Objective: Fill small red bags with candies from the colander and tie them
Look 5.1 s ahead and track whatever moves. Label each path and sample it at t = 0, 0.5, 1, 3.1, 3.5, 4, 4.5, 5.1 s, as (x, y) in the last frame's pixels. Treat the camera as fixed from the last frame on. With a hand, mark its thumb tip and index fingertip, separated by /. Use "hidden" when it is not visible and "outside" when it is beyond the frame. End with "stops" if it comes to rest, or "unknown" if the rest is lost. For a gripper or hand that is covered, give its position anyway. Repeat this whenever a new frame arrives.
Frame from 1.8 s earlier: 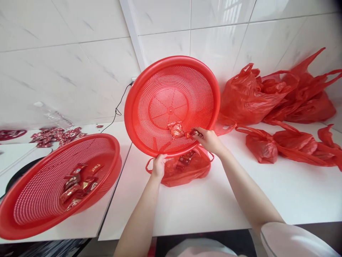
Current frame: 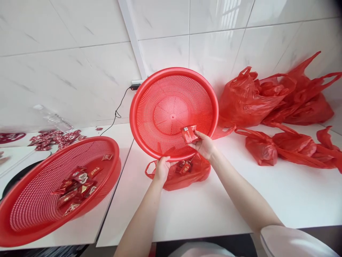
red plastic colander with white sticker: (174, 114) (162, 111) (149, 112) (25, 210) (51, 209) (48, 189) stops
red plastic colander: (59, 190) (59, 190) (59, 190) (144, 132) stops
small red plastic bag: (184, 173) (184, 173) (184, 173) (184, 173) (184, 173) (179, 175) (182, 161) (190, 178)
red candy packet: (189, 134) (188, 135) (182, 152) (173, 163) (173, 163) hidden hidden hidden
left hand: (170, 156)/(172, 151) (163, 154)/(163, 150) (158, 152)/(160, 148) (150, 150)/(148, 150) (152, 153)/(148, 152) (155, 166)/(148, 170) (143, 140)/(143, 130) (192, 148)/(193, 141)
right hand: (192, 131)/(188, 133) (189, 133)/(187, 134) (181, 146)/(178, 151) (108, 193)/(107, 207) (105, 192)/(100, 200) (165, 162)/(162, 159) (215, 121)/(215, 124) (178, 141)/(162, 137)

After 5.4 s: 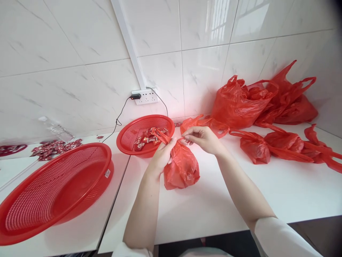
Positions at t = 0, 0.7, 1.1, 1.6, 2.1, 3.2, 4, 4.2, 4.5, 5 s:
small red plastic bag: (181, 166) (178, 162) (181, 165) (179, 155) (181, 164) (188, 158) (241, 159) (286, 162) (315, 175) (315, 175)
small red plastic bag: (203, 126) (203, 126) (203, 126) (203, 126) (203, 126) (203, 126) (203, 126) (203, 126) (212, 126) (197, 144)
left hand: (177, 137)/(182, 141) (170, 138)/(175, 133) (172, 138)/(178, 133) (175, 137)/(179, 137) (179, 139)/(185, 144) (168, 143)/(171, 145) (163, 144)/(158, 138) (165, 145)/(162, 139) (170, 147)/(168, 141) (189, 153)/(191, 160)
right hand: (186, 138)/(182, 140) (202, 130)/(201, 129) (199, 127)/(197, 129) (189, 147)/(190, 148) (186, 154)/(178, 142) (222, 144)/(223, 155) (246, 147)/(246, 148) (287, 134)/(284, 131) (226, 127)/(221, 127) (185, 169)/(182, 165)

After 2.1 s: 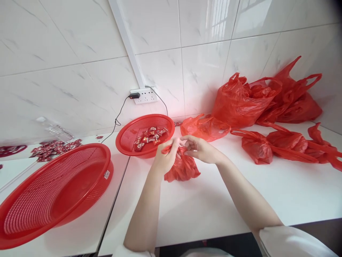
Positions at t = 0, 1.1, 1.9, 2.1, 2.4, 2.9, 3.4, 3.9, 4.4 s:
small red plastic bag: (182, 166) (188, 158) (242, 159) (289, 162) (317, 176) stops
small red plastic bag: (205, 128) (205, 128) (205, 128) (205, 128) (204, 127) (196, 144) (184, 170) (180, 164) (185, 176)
left hand: (179, 140)/(185, 145) (167, 144)/(171, 146) (162, 144)/(158, 139) (165, 146)/(161, 140) (170, 148)/(168, 141) (190, 154)/(191, 161) (187, 181)/(192, 186) (164, 175)/(165, 171) (175, 187)/(179, 163)
right hand: (187, 155)/(178, 143) (223, 144)/(225, 155) (248, 147)/(248, 148) (291, 133)/(288, 130) (228, 127)/(222, 126) (185, 170)/(182, 166) (190, 181)/(184, 179) (196, 170)/(192, 158) (200, 179)/(190, 170)

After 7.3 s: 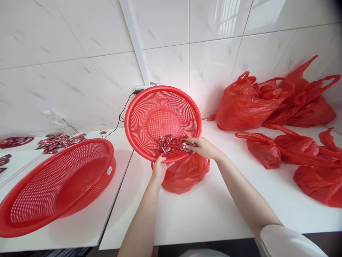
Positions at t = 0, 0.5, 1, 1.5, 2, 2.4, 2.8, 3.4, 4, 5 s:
red plastic colander: (163, 124) (164, 121) (169, 124) (158, 124) (158, 124) (180, 123) (170, 126) (157, 122) (172, 121) (145, 117)
left hand: (166, 157)/(166, 154) (168, 157)/(169, 152) (167, 158)/(168, 152) (163, 156)/(164, 153) (164, 156)/(166, 152) (173, 160)/(174, 151) (167, 158)/(169, 153) (163, 156)/(167, 152) (168, 159)/(171, 151) (161, 155)/(165, 149)
right hand: (186, 147)/(181, 146) (183, 145)/(181, 141) (190, 158)/(179, 151) (189, 151)/(182, 146) (187, 146)/(182, 144) (177, 157)/(177, 143) (188, 160)/(178, 157) (181, 154)/(177, 151) (180, 166)/(172, 153) (181, 144)/(177, 140)

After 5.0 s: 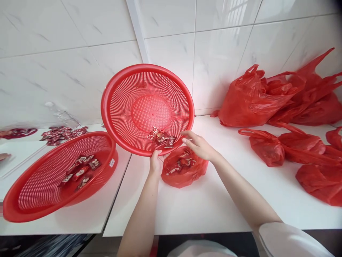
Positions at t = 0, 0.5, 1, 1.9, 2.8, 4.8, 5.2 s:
red plastic colander with white sticker: (61, 176) (61, 176) (61, 176) (61, 176) (61, 176) hidden (153, 126)
red plastic colander: (148, 110) (174, 112) (158, 115) (178, 111) (147, 113) (29, 209) (51, 199)
left hand: (162, 150)/(167, 144) (172, 154)/(173, 147) (164, 150)/(167, 145) (176, 155)/(175, 149) (159, 148)/(158, 144) unknown
right hand: (184, 139)/(180, 134) (178, 161)/(171, 147) (185, 144)/(178, 140) (179, 148)/(178, 133) (183, 138)/(186, 136) (115, 182)/(116, 195) (101, 188)/(99, 193)

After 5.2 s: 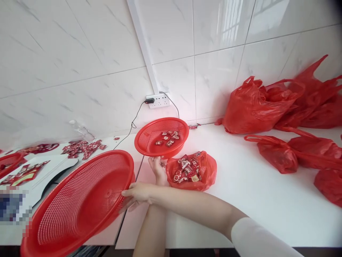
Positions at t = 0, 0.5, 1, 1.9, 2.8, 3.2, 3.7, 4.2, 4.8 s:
red plastic colander: (79, 203) (88, 186) stops
small red plastic bag: (191, 171) (195, 173) (191, 166) (191, 167) (194, 167) (196, 167) (201, 170) (201, 166) (203, 161)
left hand: (160, 157)/(158, 157) (165, 163)/(162, 164) (159, 151)/(160, 152) (188, 139)/(189, 144) (190, 147)/(196, 139) (187, 157)/(198, 156) (190, 148)/(195, 148) (193, 149)/(199, 148) (181, 151)/(176, 165)
right hand: (117, 196)/(115, 201) (161, 177)/(158, 172) (211, 135)/(217, 140) (198, 142)/(190, 140) (206, 150)/(209, 156) (192, 141)/(186, 145) (202, 141)/(204, 142) (201, 138)/(199, 136) (227, 139)/(223, 137)

